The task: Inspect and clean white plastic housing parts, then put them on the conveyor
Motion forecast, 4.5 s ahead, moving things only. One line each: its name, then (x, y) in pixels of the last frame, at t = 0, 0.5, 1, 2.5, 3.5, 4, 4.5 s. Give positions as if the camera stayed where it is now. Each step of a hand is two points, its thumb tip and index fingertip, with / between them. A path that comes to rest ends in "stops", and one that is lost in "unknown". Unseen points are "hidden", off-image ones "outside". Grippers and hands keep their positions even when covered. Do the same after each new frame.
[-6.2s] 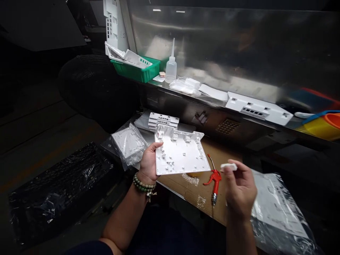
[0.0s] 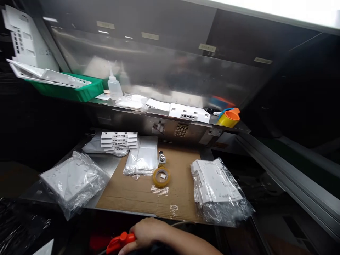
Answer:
white plastic housing: hidden hidden (118, 205) (152, 175) (149, 171) (174, 176) (209, 173)
red air blow gun: (120, 242) (136, 223) (181, 174) stops
clear plastic bag: hidden hidden hidden (144, 151) (142, 154) (171, 154) (210, 194)
right hand: outside/(130, 253) (135, 237)/(142, 237) (178, 172)/(180, 172) (155, 177)/(157, 172) (150, 186)/(153, 172) (184, 184)/(186, 178) (224, 188)/(217, 179)

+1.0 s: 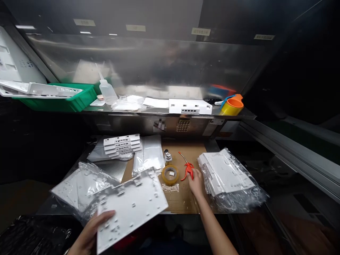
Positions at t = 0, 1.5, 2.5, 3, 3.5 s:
white plastic housing: (131, 209) (160, 174) (157, 173) (184, 175) (218, 167)
clear plastic bag: hidden (148, 151) (147, 156) (177, 152) (222, 187)
left hand: (115, 211)/(115, 199) (151, 164)/(151, 161) (149, 154)/(157, 146) (164, 177)/(174, 156) outside
right hand: (186, 169)/(188, 168) (164, 177)/(165, 171) (161, 187)/(161, 173) (195, 182)/(195, 175) (236, 180)/(227, 172)

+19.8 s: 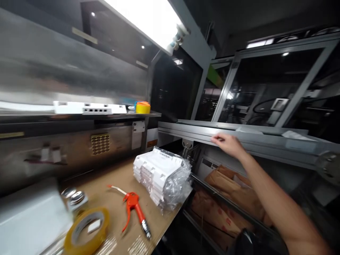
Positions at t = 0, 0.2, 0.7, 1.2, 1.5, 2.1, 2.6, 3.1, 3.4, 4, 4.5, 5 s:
small white cleaning pad: (94, 226) (94, 226) (94, 226) (94, 226) (94, 226) (94, 226) (94, 226) (80, 193) (79, 195) outside outside outside
white plastic housing: (297, 136) (297, 136) (248, 167) (123, 246) outside outside hidden hidden outside outside outside outside
right hand: (212, 137)/(212, 139) (227, 118)/(227, 121) unknown

